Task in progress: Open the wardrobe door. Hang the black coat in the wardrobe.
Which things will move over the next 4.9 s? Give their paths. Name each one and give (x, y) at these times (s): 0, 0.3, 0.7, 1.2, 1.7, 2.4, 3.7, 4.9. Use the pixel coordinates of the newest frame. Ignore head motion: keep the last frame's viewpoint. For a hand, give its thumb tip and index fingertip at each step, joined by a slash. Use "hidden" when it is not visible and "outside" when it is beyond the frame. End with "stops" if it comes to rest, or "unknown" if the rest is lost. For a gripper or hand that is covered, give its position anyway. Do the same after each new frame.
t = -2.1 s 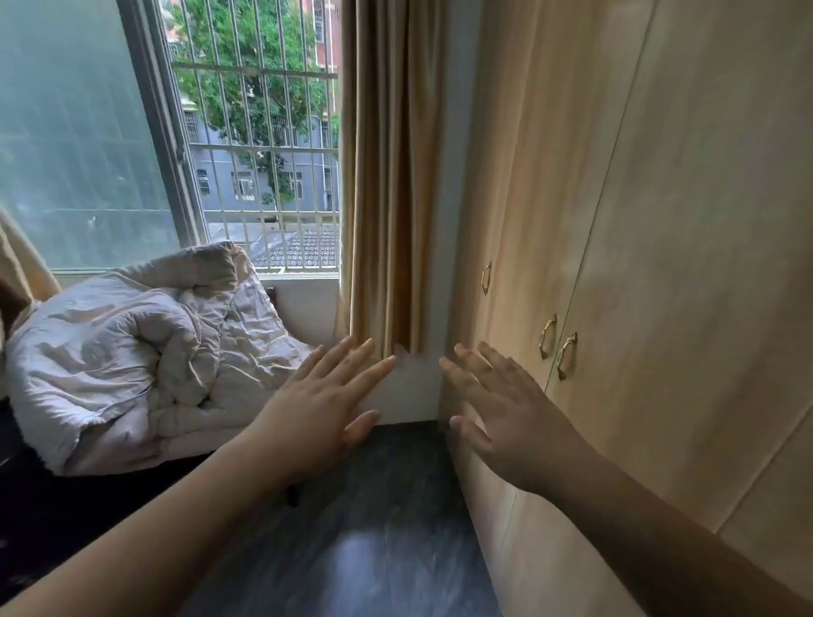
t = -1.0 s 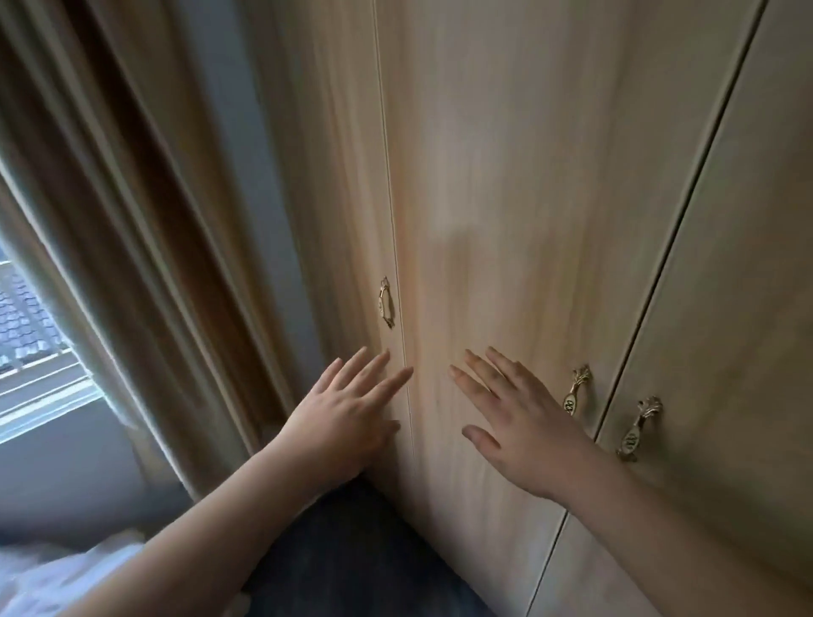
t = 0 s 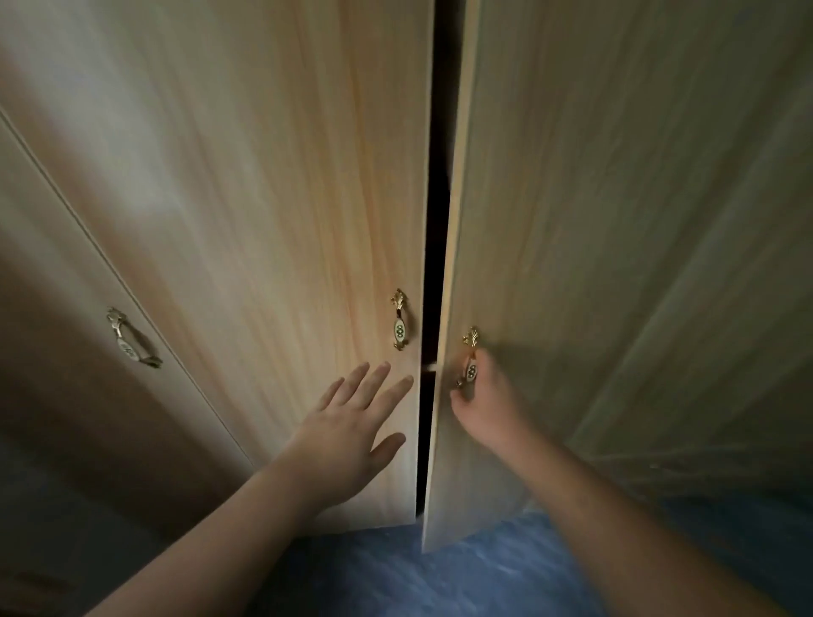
wooden wardrobe door with brass handle: (559, 254) (676, 318) outside outside stops
wooden wardrobe door with brass handle: (280, 229) (280, 229) (280, 229) (280, 229) (280, 229) (267, 310) outside hidden
left hand: (405, 427)/(409, 371) (546, 535)/(556, 455) outside/(734, 603) outside/(575, 541) (404, 372)/(393, 336) (385, 474)/(375, 420) outside unknown
right hand: (453, 389)/(462, 361) (583, 527)/(596, 491) outside outside/(694, 534) (458, 414)/(454, 356) (441, 502)/(425, 430) outside unknown

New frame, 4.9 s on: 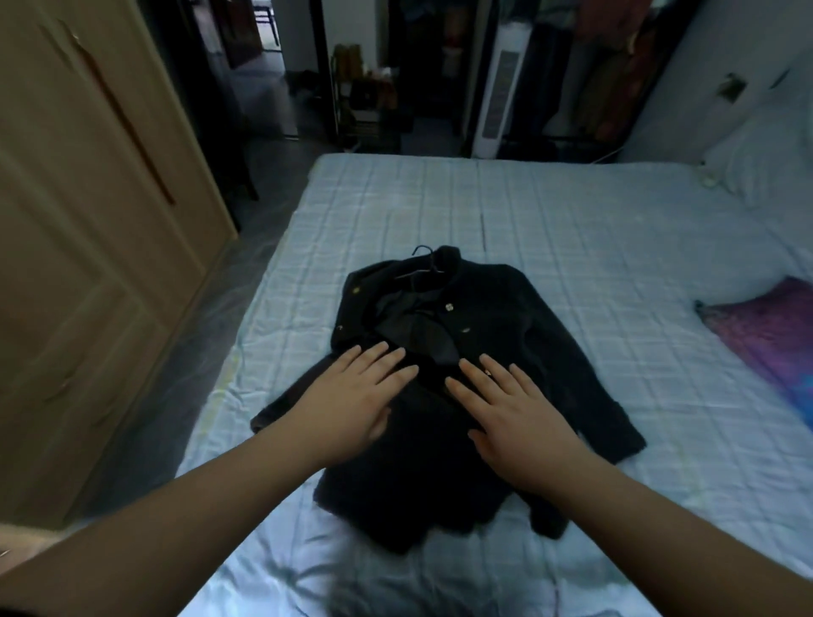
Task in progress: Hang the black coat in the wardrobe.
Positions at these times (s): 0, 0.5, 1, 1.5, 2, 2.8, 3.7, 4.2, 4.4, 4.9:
black buttoned coat on purple hanger: (432, 394) (432, 394) (437, 382) (442, 382) (438, 358) (449, 351) (481, 281) (552, 262) (573, 274) (572, 296)
left hand: (382, 415)/(410, 368) (385, 329)/(401, 299) (404, 305)/(413, 282) (402, 302)/(410, 281) (386, 273)/(396, 244) (387, 239)/(396, 221) (458, 154)/(460, 87) (529, 73)/outside (551, 31)/outside outside
right hand: (470, 437)/(452, 381) (458, 336)/(450, 298) (455, 288)/(461, 269) (456, 288)/(461, 280) (467, 247)/(469, 242) (530, 248)/(539, 236) (560, 143)/(566, 131) (723, 128)/(725, 35) outside outside/(719, 21)

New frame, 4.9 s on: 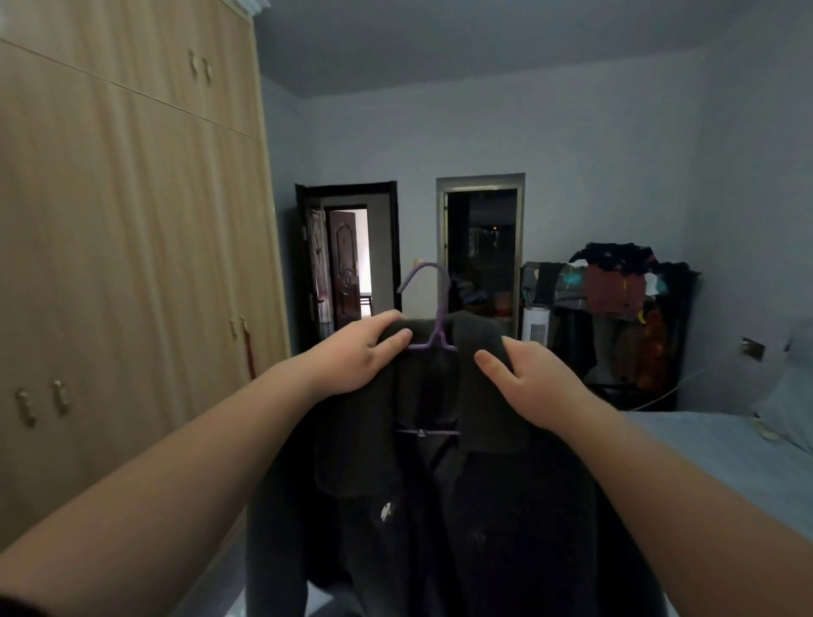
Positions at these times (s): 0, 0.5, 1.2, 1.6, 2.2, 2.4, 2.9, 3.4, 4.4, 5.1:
black buttoned coat on purple hanger: (438, 490) (432, 482) (449, 477) (450, 457) (425, 384) (409, 303) (211, 305) outside outside outside
left hand: (411, 331)/(416, 333) (393, 336)/(396, 310) (426, 342)/(420, 311) (405, 344)/(400, 294) (377, 241)/(366, 196) (352, 133)/(330, 83) (73, 107)/(31, 26) unknown
right hand: (476, 352)/(477, 363) (519, 333)/(510, 350) (477, 348)/(473, 314) (479, 315)/(480, 274) (480, 241)/(492, 213) (473, 133)/(491, 109) (254, 121)/(279, 92) outside outside outside

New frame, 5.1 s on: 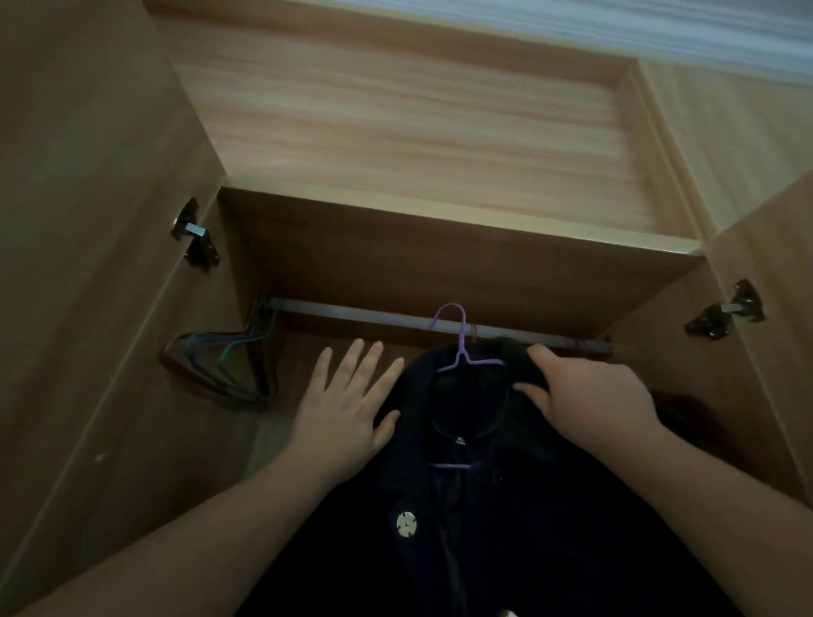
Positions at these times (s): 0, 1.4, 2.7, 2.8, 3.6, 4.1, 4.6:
black buttoned coat on purple hanger: (476, 515) (480, 449) (551, 480) (542, 480) (495, 502) stops
left hand: (396, 412)/(392, 364) (423, 392)/(416, 362) (476, 433)/(472, 394) (474, 429)/(471, 392) (429, 442)/(428, 405) (419, 614)/(420, 556) outside
right hand: (513, 376)/(526, 349) (493, 359)/(510, 350) (557, 386)/(571, 378) (547, 384)/(564, 376) (484, 408)/(484, 373) outside outside

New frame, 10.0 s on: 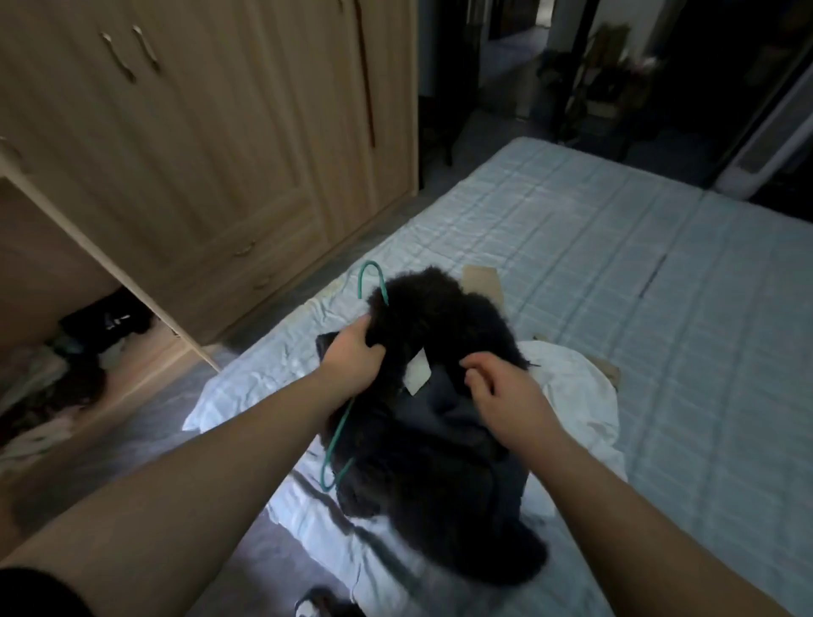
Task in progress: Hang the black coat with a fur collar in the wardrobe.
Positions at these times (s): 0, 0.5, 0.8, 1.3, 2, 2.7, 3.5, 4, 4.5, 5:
black fur-collared coat on green hanger: (432, 433) (308, 371) (227, 330) (263, 284) (485, 388) (598, 498) (388, 193) (230, 17) (254, 147) (242, 279)
left hand: (377, 348)/(383, 320) (169, 249)/(210, 211) outside/(37, 137) outside (381, 336)/(397, 270) (410, 255)/(425, 238) (243, 73)/(222, 61) outside outside (31, 33)/outside
right hand: (472, 370)/(461, 360) (302, 256)/(284, 151) (200, 207)/(176, 157) (174, 69)/(141, 3) (709, 191)/(673, 117) outside outside outside outside (309, 24)/(282, 12)

